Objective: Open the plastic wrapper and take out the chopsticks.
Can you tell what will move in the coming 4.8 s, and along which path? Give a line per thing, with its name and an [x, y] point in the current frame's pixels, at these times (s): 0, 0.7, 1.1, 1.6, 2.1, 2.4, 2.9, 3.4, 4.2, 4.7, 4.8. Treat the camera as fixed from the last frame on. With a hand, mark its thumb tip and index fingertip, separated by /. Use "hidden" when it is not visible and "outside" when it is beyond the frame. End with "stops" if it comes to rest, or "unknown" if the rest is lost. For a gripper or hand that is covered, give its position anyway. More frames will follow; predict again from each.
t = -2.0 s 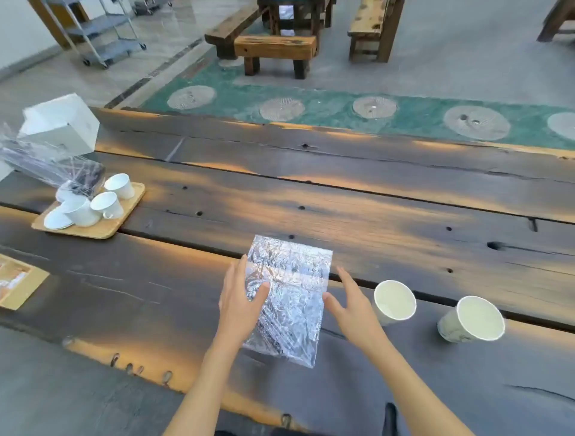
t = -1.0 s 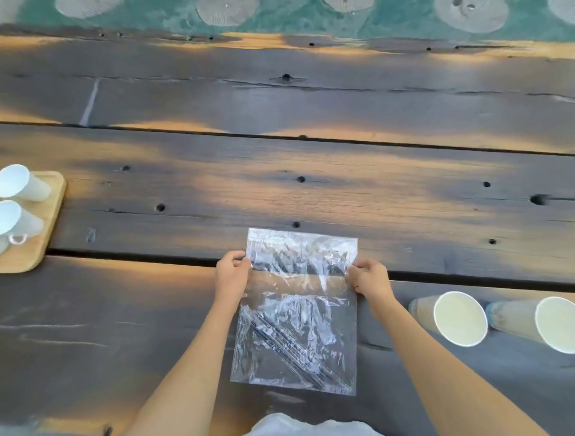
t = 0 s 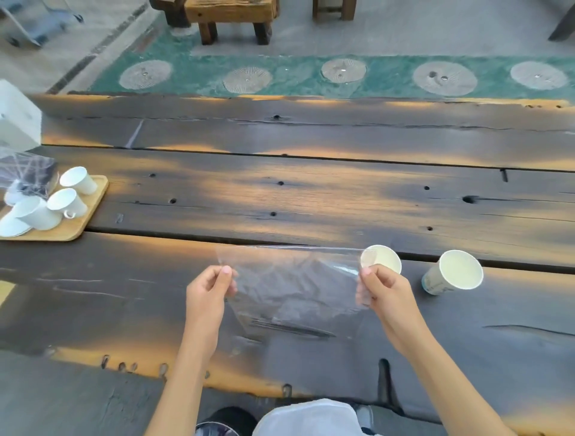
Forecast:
clear plastic wrapper: [295, 292] [358, 321] [358, 324] [358, 333] [361, 373] [338, 373] [326, 351] [328, 318] [336, 325] [332, 312] [330, 311]
bunch of bare black chopsticks: [289, 328] hidden hidden hidden [307, 361] [298, 367] [304, 354] [309, 342] [330, 360] [327, 360] [326, 361]
bunch of chopsticks in clear sleeves: [295, 328] hidden hidden hidden [312, 361] [303, 367] [309, 355] [316, 342] [337, 361] [333, 362] [333, 362]
left hand: [227, 270]/[237, 280] [279, 288]/[290, 300] [284, 292]/[291, 290] [295, 292]/[296, 291] [299, 304]/[295, 285] [290, 311]/[285, 287] [297, 302]/[295, 308] [263, 267]/[270, 275] [278, 276]/[282, 250] [290, 273]/[289, 283] [288, 269]/[289, 278]
right hand: [361, 269]/[361, 288] [449, 296]/[449, 315] [453, 290]/[461, 307] [444, 283]/[452, 267] [300, 310]/[305, 304] [307, 298]/[308, 311] [335, 289]/[334, 281] [413, 319]/[404, 321] [408, 294]/[403, 314] [385, 300]/[391, 320] [380, 300]/[387, 320]

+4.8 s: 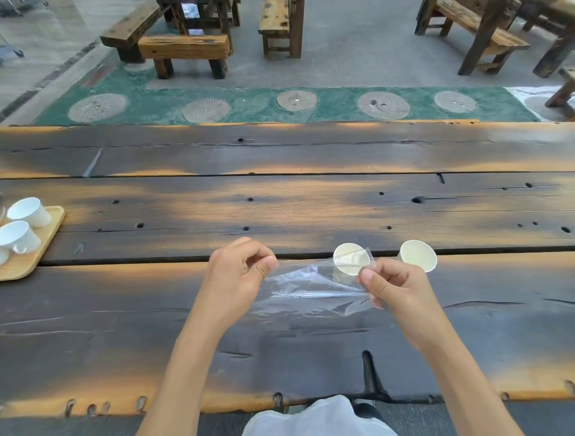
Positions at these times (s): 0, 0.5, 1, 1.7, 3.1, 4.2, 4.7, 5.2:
clear plastic wrapper: [314, 289] [294, 303] [314, 268] [328, 230] [317, 253] [362, 300] [362, 309] [347, 316]
bunch of bare black chopsticks: [315, 340] [312, 341] [315, 323] [252, 260] [234, 267] [272, 270] [281, 280] [281, 291]
bunch of chopsticks in clear sleeves: [321, 340] [318, 341] [320, 325] [248, 257] [238, 270] [277, 271] [283, 283] [284, 292]
left hand: [272, 259]/[274, 267] [283, 247]/[283, 259] [205, 249]/[203, 236] [267, 280]/[264, 273] [244, 287]/[239, 271] [271, 282]/[269, 278] [278, 276]/[290, 283] [278, 287]/[275, 293]
right hand: [355, 273]/[364, 288] [352, 277]/[352, 293] [350, 240]/[338, 253] [459, 212]/[427, 205] [397, 225]/[398, 231] [334, 288]/[317, 262] [284, 275]/[288, 280] [273, 285]/[271, 285]

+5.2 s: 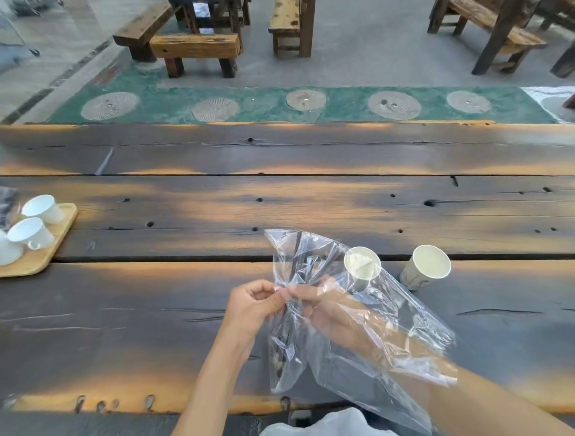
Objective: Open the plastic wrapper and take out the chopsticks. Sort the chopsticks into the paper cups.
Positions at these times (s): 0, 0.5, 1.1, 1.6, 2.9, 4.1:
clear plastic wrapper: [359, 324] [355, 314] [256, 274] [219, 260] [226, 260] [226, 260]
bunch of bare black chopsticks: [292, 297] [310, 290] [333, 234] [339, 199] [293, 288] [292, 286]
bunch of chopsticks in clear sleeves: [295, 297] [315, 290] [340, 234] [346, 198] [305, 283] [305, 283]
left hand: [288, 292]/[285, 297] [257, 284]/[262, 289] [200, 315]/[201, 312] [189, 322]/[186, 319] [264, 318]/[269, 321] [292, 292]/[288, 295]
right hand: [283, 289]/[282, 290] [304, 272]/[302, 286] [325, 227]/[323, 235] [337, 192]/[338, 195] [320, 284]/[318, 290] [321, 294]/[326, 298]

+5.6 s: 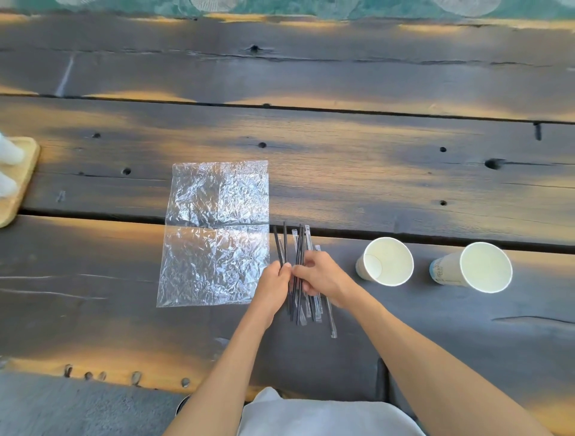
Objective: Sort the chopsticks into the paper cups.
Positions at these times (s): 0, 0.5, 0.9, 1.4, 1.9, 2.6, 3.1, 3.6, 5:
bunch of bare black chopsticks: [287, 270] [285, 278] [273, 282] [278, 276] [308, 289] [466, 258] [405, 263] stops
bunch of chopsticks in clear sleeves: [313, 288] [313, 288] [313, 288] [313, 288] [313, 288] [313, 288] [313, 288] [313, 288] [364, 283]
left hand: [287, 262]/[290, 278] [285, 283]/[296, 281] [274, 293]/[284, 279] [282, 281]/[291, 276] [318, 285]/[324, 305] [300, 283]/[300, 280] [295, 287]/[293, 285] [284, 278]/[285, 270] [335, 302]/[322, 267]
right hand: [293, 269]/[302, 274] [303, 261]/[305, 270] [311, 275]/[311, 274] [286, 271]/[291, 275] [309, 265]/[306, 267] [481, 250]/[480, 255] [414, 259]/[415, 256] [329, 290]/[321, 275] [367, 287]/[368, 293]

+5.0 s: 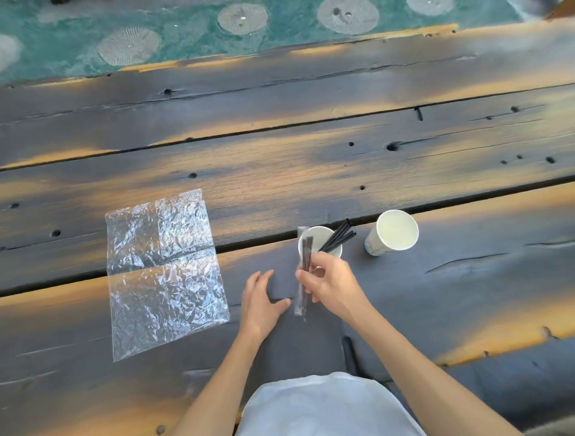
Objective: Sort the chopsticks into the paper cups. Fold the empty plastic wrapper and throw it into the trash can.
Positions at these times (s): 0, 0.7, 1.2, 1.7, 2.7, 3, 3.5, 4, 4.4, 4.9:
clear plastic wrapper: [164, 272] [164, 272] [164, 272] [164, 272] [214, 286] [217, 285] [223, 287] [219, 288] [226, 317] [229, 323]
bunch of chopsticks in clear sleeves: [304, 271] [444, 225] [414, 230] [412, 225] stops
left hand: [289, 299]/[271, 271] [312, 313]/[299, 266] [313, 312]/[299, 266] [304, 307]/[288, 270] [255, 352]/[248, 331] [189, 327]/[191, 318] [141, 267]/[123, 262] [142, 274]/[147, 265] [148, 311]/[150, 308] [155, 365]/[158, 354]
right hand: [301, 273]/[305, 278] [446, 221]/[441, 223] [418, 220]/[416, 226] [373, 209]/[368, 202] [281, 313]/[287, 318] [277, 289]/[276, 284] [247, 238]/[247, 237] [249, 244]/[242, 241] [249, 238]/[237, 252] [267, 298]/[261, 285]

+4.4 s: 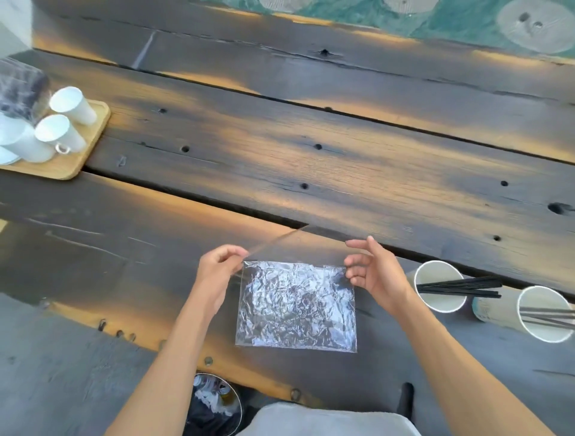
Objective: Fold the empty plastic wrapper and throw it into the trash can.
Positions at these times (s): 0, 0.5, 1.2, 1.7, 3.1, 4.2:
clear plastic wrapper: [296, 297] [296, 308] [298, 306] [298, 301] [315, 326] [318, 306]
left hand: [242, 258]/[247, 257] [231, 310]/[238, 301] [248, 335]/[255, 328] [251, 343]/[256, 340] [292, 302]/[285, 300] [273, 293]/[274, 298]
right hand: [365, 239]/[344, 246] [356, 306]/[354, 289] [351, 331]/[344, 325] [357, 325]/[351, 321] [366, 316]/[352, 295] [355, 293]/[360, 302]

